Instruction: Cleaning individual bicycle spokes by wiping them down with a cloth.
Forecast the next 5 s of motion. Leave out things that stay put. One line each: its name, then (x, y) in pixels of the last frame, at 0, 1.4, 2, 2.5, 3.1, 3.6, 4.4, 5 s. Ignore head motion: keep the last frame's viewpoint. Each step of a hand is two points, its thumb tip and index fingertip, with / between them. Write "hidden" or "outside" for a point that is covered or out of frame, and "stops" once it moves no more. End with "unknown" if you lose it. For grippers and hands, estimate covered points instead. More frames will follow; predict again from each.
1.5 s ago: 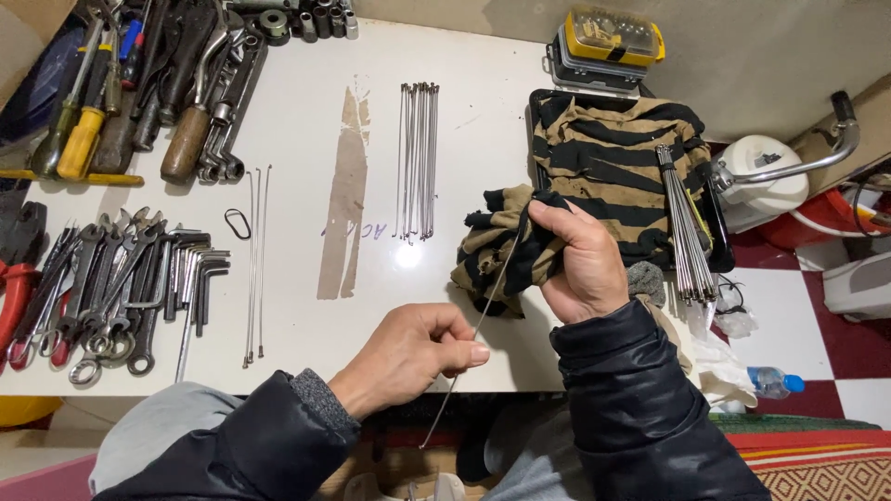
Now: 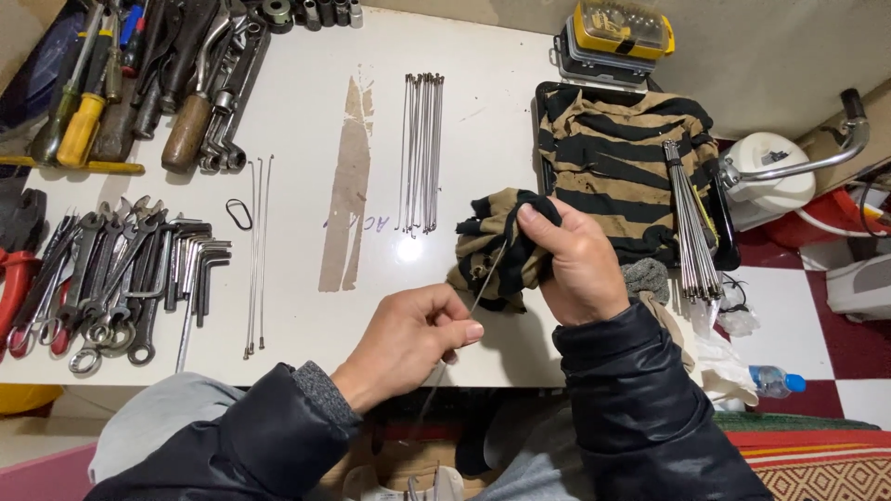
thin metal bicycle spoke: (469, 317) (468, 328) (468, 329) (459, 325) (458, 317) (458, 343) (460, 334) (441, 330)
black and tan striped rag: (507, 248) (493, 255) (496, 245) (478, 260) (475, 262) (493, 254) stops
left hand: (476, 329)/(467, 330) (474, 321)/(482, 326) (475, 317)/(485, 318) (471, 311)/(477, 309) (465, 304)/(477, 307) (473, 325)/(479, 327) (475, 320)/(483, 322) (466, 321)/(455, 315)
right hand: (515, 202)/(515, 217) (500, 213)/(499, 229) (522, 204)/(503, 200) (485, 241)/(490, 251) (479, 247)/(488, 259) (508, 218)/(506, 227) (507, 216)/(493, 212) (503, 220)/(497, 222)

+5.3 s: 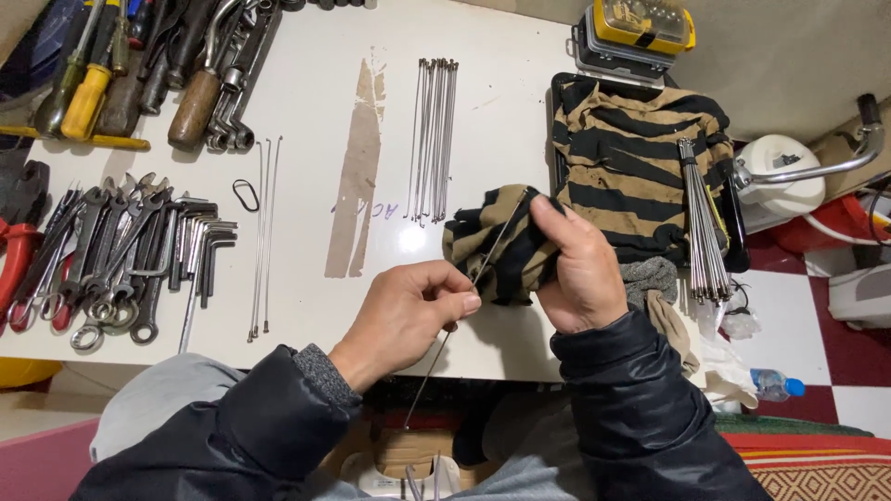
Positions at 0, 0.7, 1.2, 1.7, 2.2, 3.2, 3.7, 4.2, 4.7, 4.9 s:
thin metal bicycle spoke: (464, 306) (509, 263) (497, 242) (507, 259) (509, 253) (525, 255) (496, 232) (523, 254) (508, 239) (527, 256)
black and tan striped rag: (504, 242) (522, 233) (497, 261) (529, 241) (521, 238) (554, 230) (490, 264) (552, 229) (500, 254) (551, 227)
left hand: (476, 302)/(473, 297) (471, 322)/(479, 318) (472, 299)/(474, 290) (471, 318)/(473, 310) (475, 316)/(471, 308) (471, 305)/(483, 304) (464, 299)/(460, 290) (470, 310)/(477, 302) (468, 288)/(485, 292) (471, 309)/(488, 316)
right hand: (527, 201)/(509, 205) (561, 188)/(550, 190) (491, 242)/(491, 243) (550, 197)/(541, 191) (542, 196)/(536, 189) (599, 174)/(589, 173) (476, 258)/(477, 259) (595, 175)/(587, 180) (510, 226)/(508, 226) (595, 171)/(590, 169)

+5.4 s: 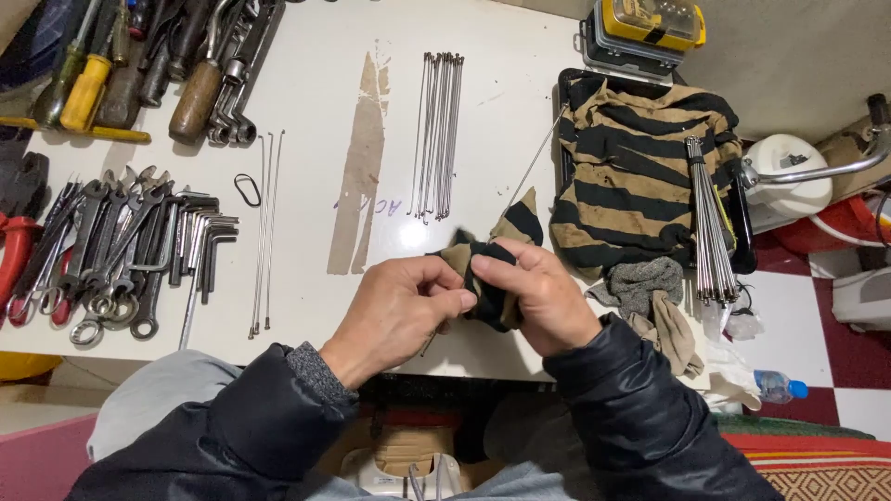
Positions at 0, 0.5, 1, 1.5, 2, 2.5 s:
thin metal bicycle spoke: (493, 235) (528, 257) (508, 240) (526, 247) (516, 243) (504, 239)
black and tan striped rag: (493, 267) (555, 228) (501, 264) (544, 240) (517, 250) (505, 259)
left hand: (467, 297)/(468, 292) (481, 315)/(494, 321) (467, 295)/(488, 296) (476, 301)/(487, 296) (475, 306)/(479, 296) (473, 296)/(483, 293)
right hand: (478, 261)/(483, 269) (597, 169)/(593, 173) (500, 250)/(501, 248) (571, 187)/(562, 186) (538, 209)/(533, 203) (505, 238)/(504, 236)

